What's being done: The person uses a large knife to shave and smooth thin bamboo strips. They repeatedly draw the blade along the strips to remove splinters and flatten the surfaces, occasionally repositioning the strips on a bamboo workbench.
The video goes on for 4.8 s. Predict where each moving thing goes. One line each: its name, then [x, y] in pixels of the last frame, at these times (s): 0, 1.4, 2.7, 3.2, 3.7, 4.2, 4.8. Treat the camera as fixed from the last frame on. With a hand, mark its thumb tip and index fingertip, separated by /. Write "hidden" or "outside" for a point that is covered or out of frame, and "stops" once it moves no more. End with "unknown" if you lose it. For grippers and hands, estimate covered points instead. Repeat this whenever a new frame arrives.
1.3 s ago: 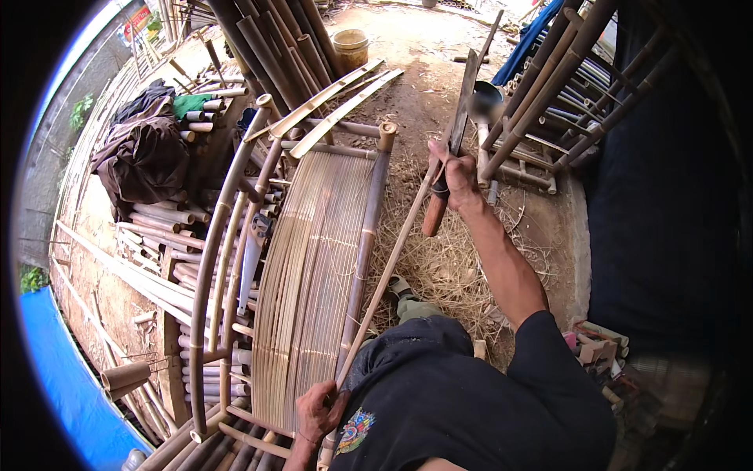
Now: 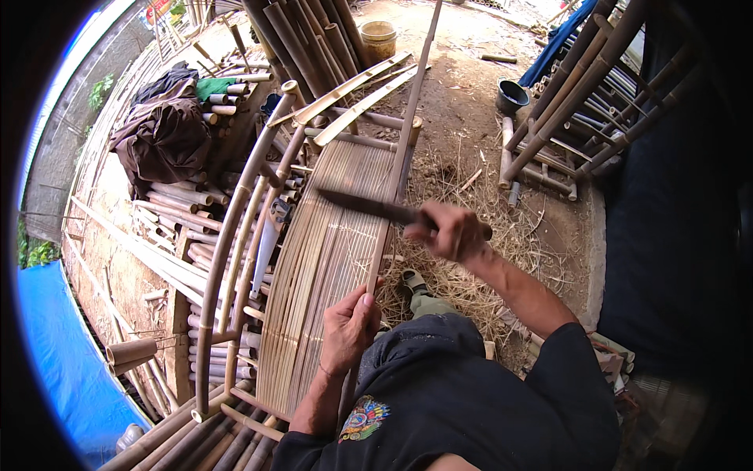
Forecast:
large knife: [394, 213] [503, 114] [405, 214] [407, 216] [412, 212] [416, 208] [483, 133]
thin bamboo strip: [393, 194] [445, 189] [411, 155] [418, 162] [418, 166] [426, 166] [440, 193]
left hand: [371, 296]/[382, 286] [340, 384]/[354, 384] [384, 249]/[386, 243] [391, 262]/[388, 250] [386, 269]/[380, 256] [384, 288]/[381, 275] [347, 362]/[350, 353]
right hand: [412, 233]/[429, 221] [506, 131]/[514, 139] [410, 230]/[432, 217] [415, 236]/[436, 223] [414, 237]/[438, 225] [429, 219]/[450, 216] [487, 150]/[505, 161]

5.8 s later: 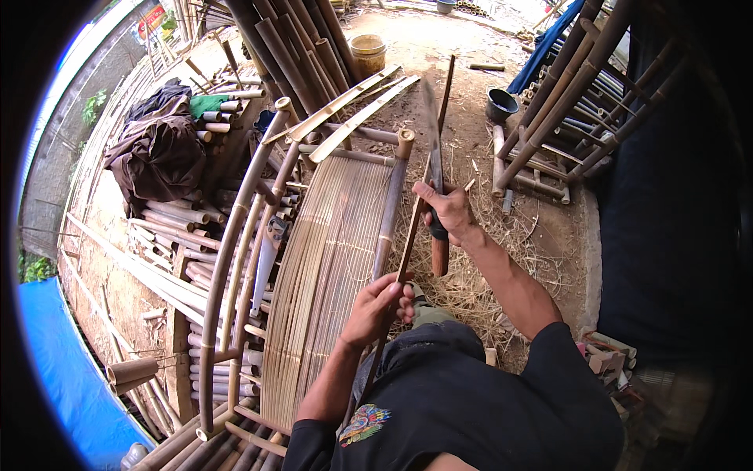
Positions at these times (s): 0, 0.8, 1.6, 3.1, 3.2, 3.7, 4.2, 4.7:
large knife: [437, 174] [405, 216] [498, 119] [490, 125] [461, 148] [453, 120] [391, 199] [411, 174]
thin bamboo strip: [415, 218] [392, 220] [412, 244] [401, 219] [403, 205] [422, 207] [384, 188] [394, 197]
left hand: [395, 283]/[410, 273] [378, 291]/[374, 277] [355, 376]/[357, 364] [367, 333]/[373, 328] [377, 287]/[400, 291] [367, 321]/[396, 325] [368, 267]/[377, 266] [357, 318]/[362, 313]
right hand: [418, 183]/[419, 195] [416, 238]/[436, 235] [502, 137]/[511, 158] [486, 127]/[477, 143] [453, 164]/[440, 166] [439, 121]/[446, 132] [397, 211]/[416, 204] [415, 186]/[437, 189]

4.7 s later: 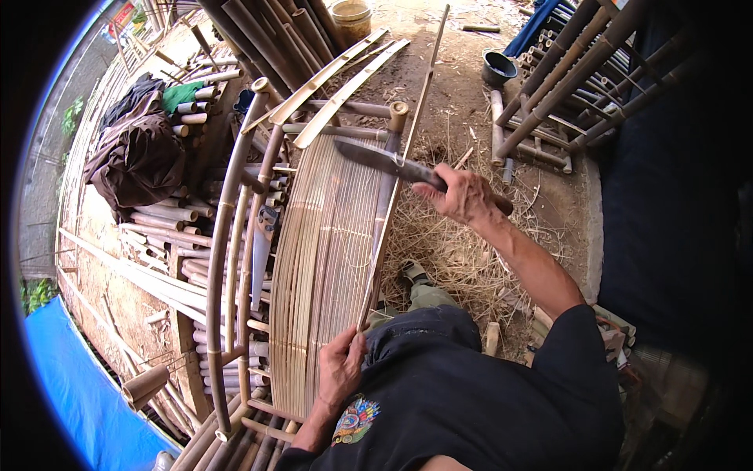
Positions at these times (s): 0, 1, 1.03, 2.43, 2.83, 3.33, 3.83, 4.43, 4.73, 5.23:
large knife: [412, 172] [424, 165] [434, 155] [409, 166] [430, 143] [428, 182] [488, 135] [443, 194] [472, 134] [533, 95]
thin bamboo strip: [393, 200] [396, 201] [399, 207] [393, 205] [395, 207] [409, 217] [428, 227] [442, 184] [457, 184] [447, 217]
left hand: [362, 340]/[367, 330] [355, 352]/[364, 361] [354, 359]/[363, 367] [375, 284]/[384, 281] [377, 300]/[386, 297] [383, 319]/[385, 314] [365, 369]/[367, 366] [416, 294]/[423, 305] [429, 308]/[433, 317] [405, 376]/[408, 379]
right hand: [417, 189]/[442, 187] [431, 188]/[456, 188] [439, 179]/[462, 180] [409, 195]/[431, 189] [433, 169]/[451, 174] [431, 197]/[454, 189] [487, 147]/[505, 151] [465, 194]/[475, 190] [488, 152]/[495, 158] [526, 97]/[527, 114]

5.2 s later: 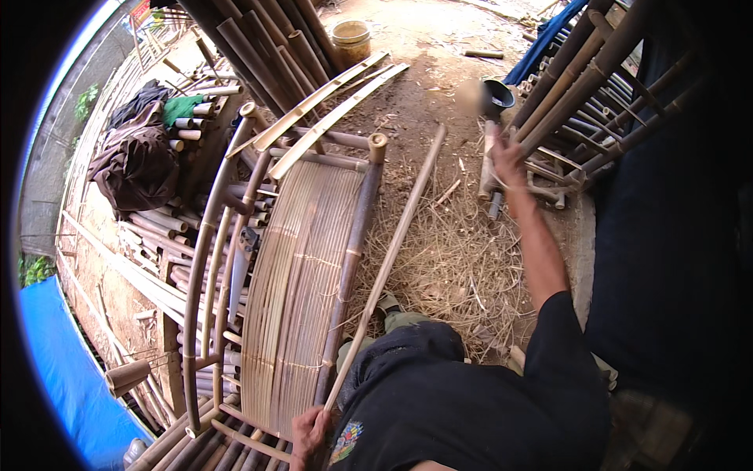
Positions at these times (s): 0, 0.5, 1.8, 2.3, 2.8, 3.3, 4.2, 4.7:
large knife: [494, 132] [300, 239] [285, 179] [295, 186] [274, 159] [269, 147] [279, 188] [277, 201]
thin bamboo strip: [386, 265] [302, 277] [217, 306] [234, 337] [249, 311] [246, 310] [278, 253] [261, 248]
left hand: [327, 411]/[333, 413] [291, 370]/[302, 370] [156, 470]/[159, 461] [203, 408]/[204, 401] [237, 362]/[242, 357] [233, 364]/[238, 360] [257, 287]/[260, 296] [240, 283]/[244, 293]
right hand: [483, 135]/[489, 152] [298, 266]/[308, 249] [281, 179]/[279, 184] [283, 180]/[293, 183] [261, 156]/[277, 156] [259, 143]/[272, 148] [284, 204]/[288, 183] [292, 210]/[284, 201]

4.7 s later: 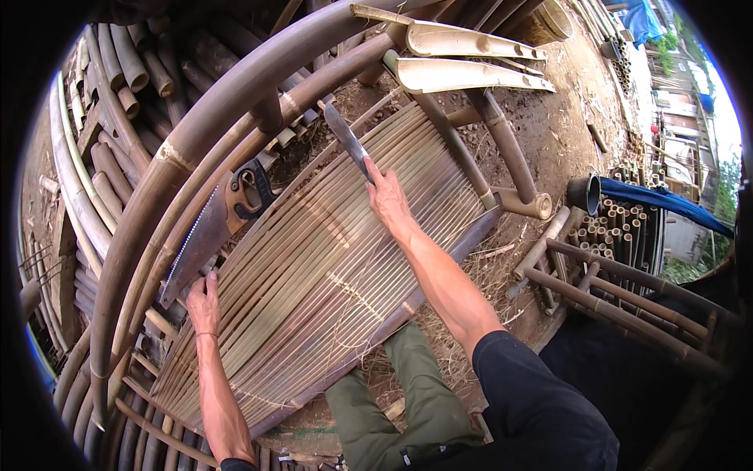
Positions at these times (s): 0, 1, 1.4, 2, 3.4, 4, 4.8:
large knife: [359, 155] [363, 165] [367, 166] [375, 174] [403, 236] [403, 236] [441, 308]
thin bamboo strip: [271, 206] [274, 221] [278, 219] [276, 230] [274, 233] [274, 233] hidden
left hand: [212, 272]/[211, 283] [217, 284]/[215, 288] [220, 284]/[218, 288] [228, 274]/[221, 271] [217, 316]/[190, 310] [214, 319]/[188, 310] [404, 65]/[399, 46]
right hand: [371, 187]/[369, 160] [371, 198]/[372, 170] [376, 199]/[377, 171] [381, 206]/[383, 180] [302, 202]/[305, 180] [316, 213]/[328, 179] [451, 340]/[459, 327]

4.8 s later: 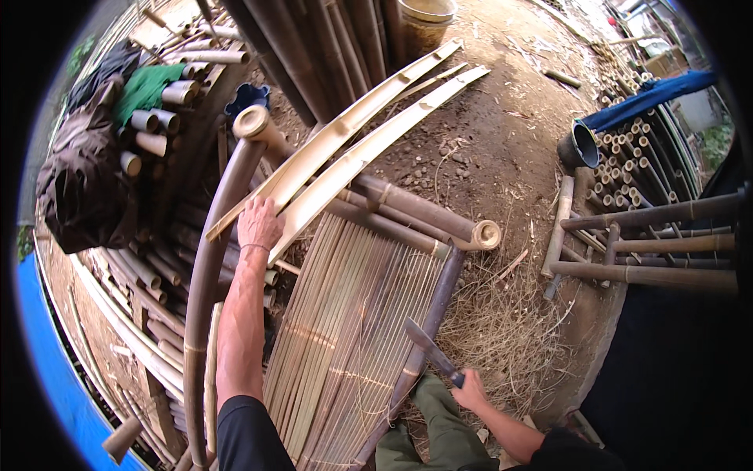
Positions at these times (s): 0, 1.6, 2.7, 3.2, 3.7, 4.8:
large knife: [442, 361] [387, 404] outside outside hidden outside
split bamboo half: [347, 121] [365, 333] hidden hidden hidden hidden
left hand: [281, 217]/[269, 205] outside unknown
right hand: [455, 389]/[465, 373] [365, 429]/[369, 429] outside outside unknown

